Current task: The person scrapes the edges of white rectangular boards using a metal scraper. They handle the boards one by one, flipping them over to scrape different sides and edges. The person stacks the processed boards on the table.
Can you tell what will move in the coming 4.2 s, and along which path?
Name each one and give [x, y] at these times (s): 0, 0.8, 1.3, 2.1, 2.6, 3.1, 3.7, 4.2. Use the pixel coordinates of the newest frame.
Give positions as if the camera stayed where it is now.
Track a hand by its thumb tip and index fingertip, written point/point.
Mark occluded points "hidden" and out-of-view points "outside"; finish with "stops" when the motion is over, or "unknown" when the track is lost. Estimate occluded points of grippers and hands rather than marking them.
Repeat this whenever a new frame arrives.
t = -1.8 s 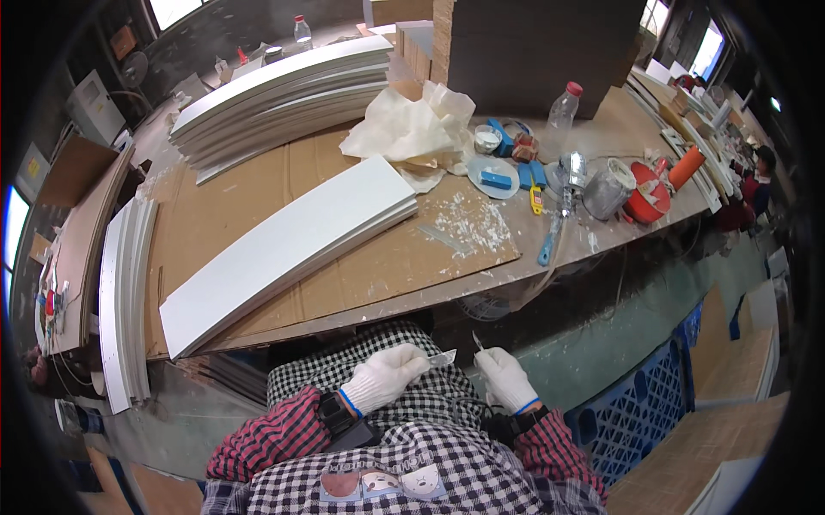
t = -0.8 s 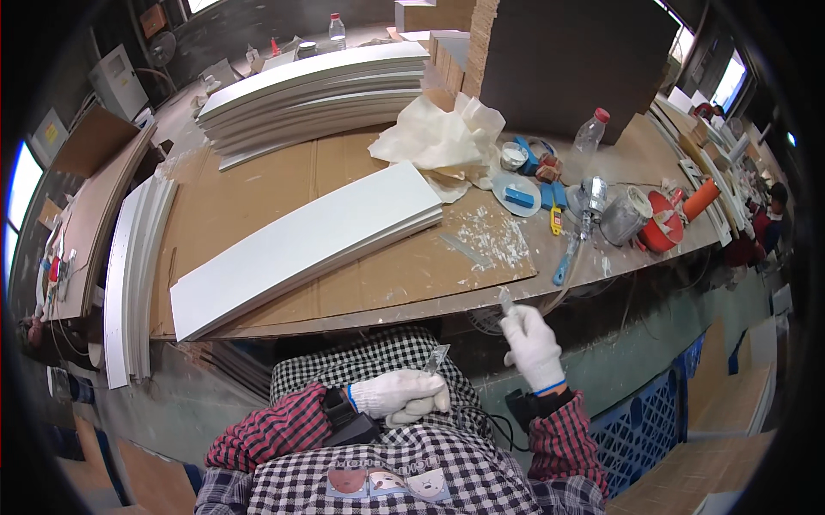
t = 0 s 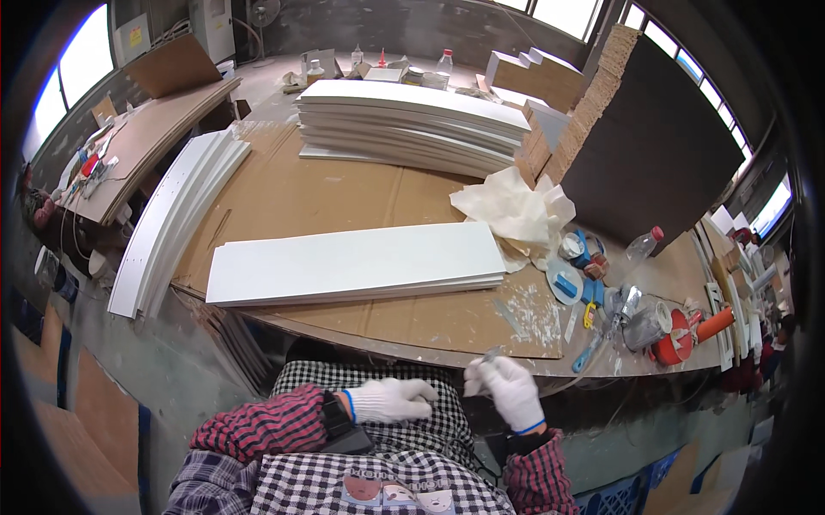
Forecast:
white rectangular board: [356, 260] [364, 262] [362, 276] [358, 275] [364, 271] [360, 273] [351, 276] [357, 285]
metal scraper blade: [489, 360] [495, 325] [497, 307] [245, 282] [217, 318] [214, 319] [281, 324] [348, 327]
left hand: [428, 406]/[427, 399] [228, 296]/[214, 286] [207, 310]/[214, 305] [197, 330]/[237, 323] [192, 330]/[245, 321] [192, 328]/[246, 322] [195, 326]/[245, 319] [218, 332]/[240, 326]
right hand: [485, 366]/[475, 365] [516, 329]/[528, 326] [509, 319]/[518, 309] [283, 292]/[286, 290] [263, 320]/[249, 312] [251, 324]/[246, 316] [268, 359]/[246, 357] [388, 338]/[384, 330]

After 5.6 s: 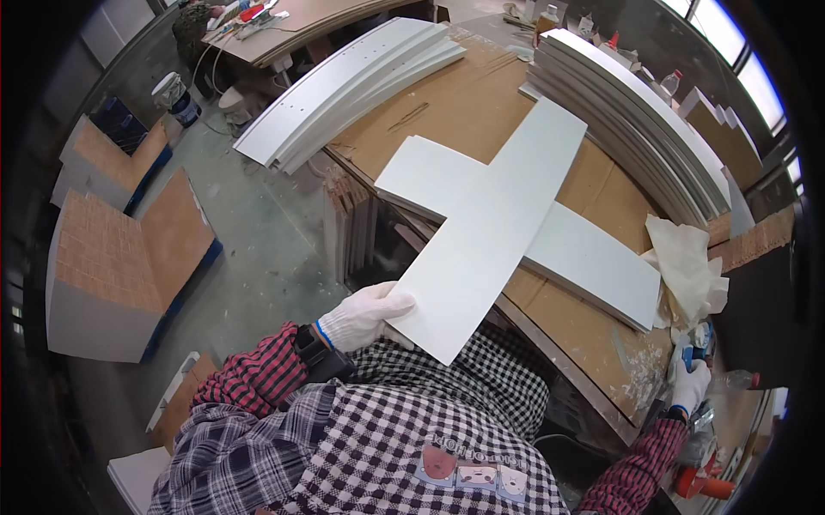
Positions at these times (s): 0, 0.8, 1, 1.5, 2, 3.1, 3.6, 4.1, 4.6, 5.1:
white rectangular board: [496, 221] [514, 223] [513, 223] [513, 222] [514, 223] [512, 220] [513, 216] [512, 217] [513, 220] [511, 226]
metal scraper blade: hidden hidden hidden hidden [618, 341] [618, 341] [618, 341] [618, 341] [598, 344] [569, 359]
small blue block: [688, 357] [546, 377] [541, 377] [529, 387] [566, 386] [660, 387] [687, 362] [681, 358] [673, 362] [673, 362]
left hand: [410, 296]/[422, 292] [480, 328]/[488, 328] [481, 328]/[488, 329] [480, 327]/[487, 329] [479, 327]/[485, 328] [471, 346]/[481, 339] [457, 350]/[466, 349] [454, 356]/[464, 354] [461, 353]/[472, 354] [453, 345]/[466, 343]
right hand: [683, 363]/[692, 365] [542, 381]/[557, 365] [537, 381]/[546, 364] [527, 388]/[533, 372] [558, 394]/[570, 370] [656, 389]/[665, 378] [685, 363]/[692, 362] [675, 359]/[682, 356] [603, 361]/[610, 352] [570, 380]/[582, 367]

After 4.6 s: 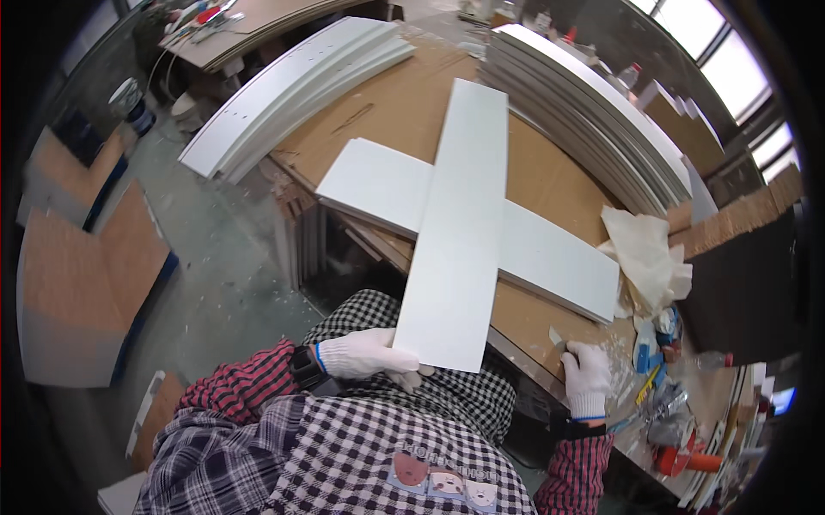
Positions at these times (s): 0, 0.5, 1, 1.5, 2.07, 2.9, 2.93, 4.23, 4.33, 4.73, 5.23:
metal scraper blade: [558, 340] [530, 357] [454, 362] [451, 361] [448, 364] [445, 363] [446, 363] [435, 321] [434, 327] [433, 321] [429, 339]
left hand: [415, 361]/[428, 360] [407, 353]/[420, 349] [403, 349]/[418, 345] [405, 349]/[417, 345] [406, 350]/[418, 347] stops
right hand: [566, 357]/[571, 347] [532, 377]/[544, 363] [487, 378]/[469, 355] [485, 381]/[461, 354] [485, 380]/[460, 357] [485, 378]/[459, 354] [486, 378]/[459, 355] [468, 335]/[446, 315] [469, 338]/[443, 320] [464, 334]/[443, 316] [468, 348]/[443, 332]

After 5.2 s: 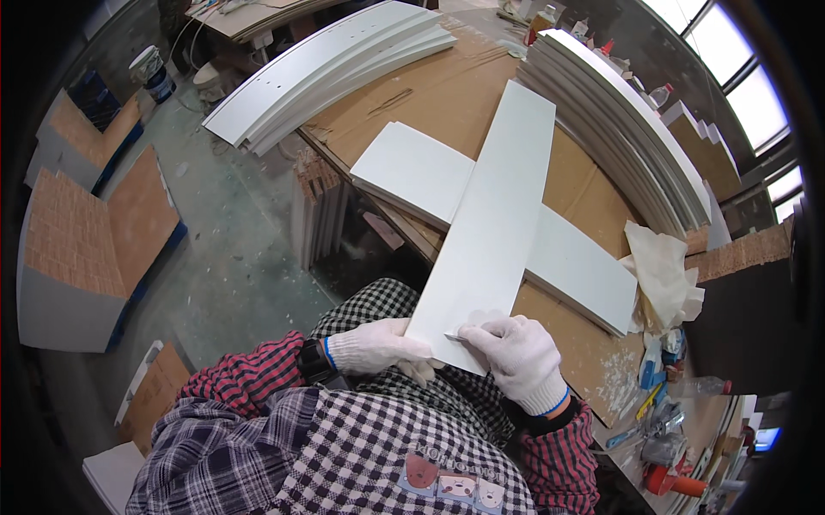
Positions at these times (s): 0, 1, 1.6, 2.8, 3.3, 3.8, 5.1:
white rectangular board: [494, 225] [494, 225] [496, 229] [428, 238] [431, 235] [440, 254] [418, 251]
metal scraper blade: [455, 337] [473, 366] [472, 356] [536, 211] [534, 235] [451, 357] hidden
left hand: [430, 351]/[440, 350] [428, 349]/[438, 348] [428, 351]/[437, 355] [271, 277]/[296, 281] [273, 273]/[294, 272] [279, 259]/[288, 243] [248, 246]/[312, 255]
right hand: [492, 351]/[468, 331] [508, 377]/[482, 359] [506, 376]/[485, 354] [544, 226]/[543, 219] [535, 256]/[531, 235] [479, 368]/[470, 353] [328, 308]/[315, 299]

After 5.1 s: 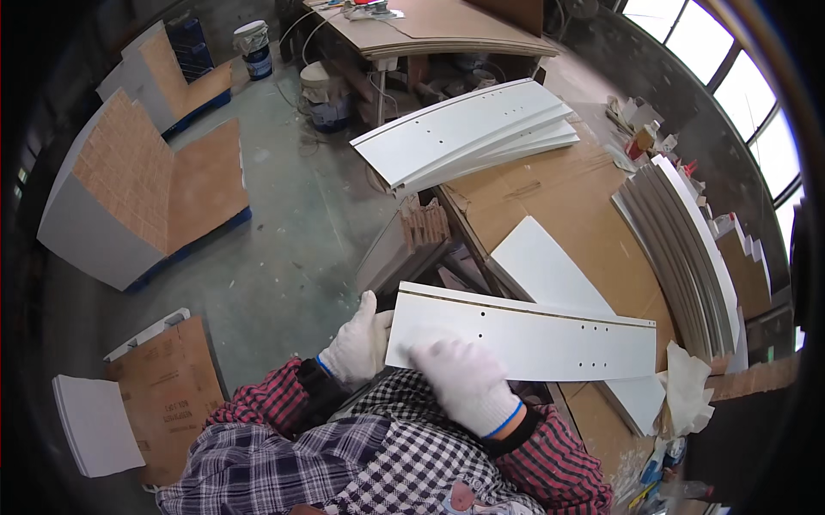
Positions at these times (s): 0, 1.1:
white rectangular board: [526, 340] [551, 348]
left hand: [370, 287]/[424, 313] [434, 361]/[435, 356]
right hand: [437, 369]/[425, 356] [637, 476]/[642, 473]

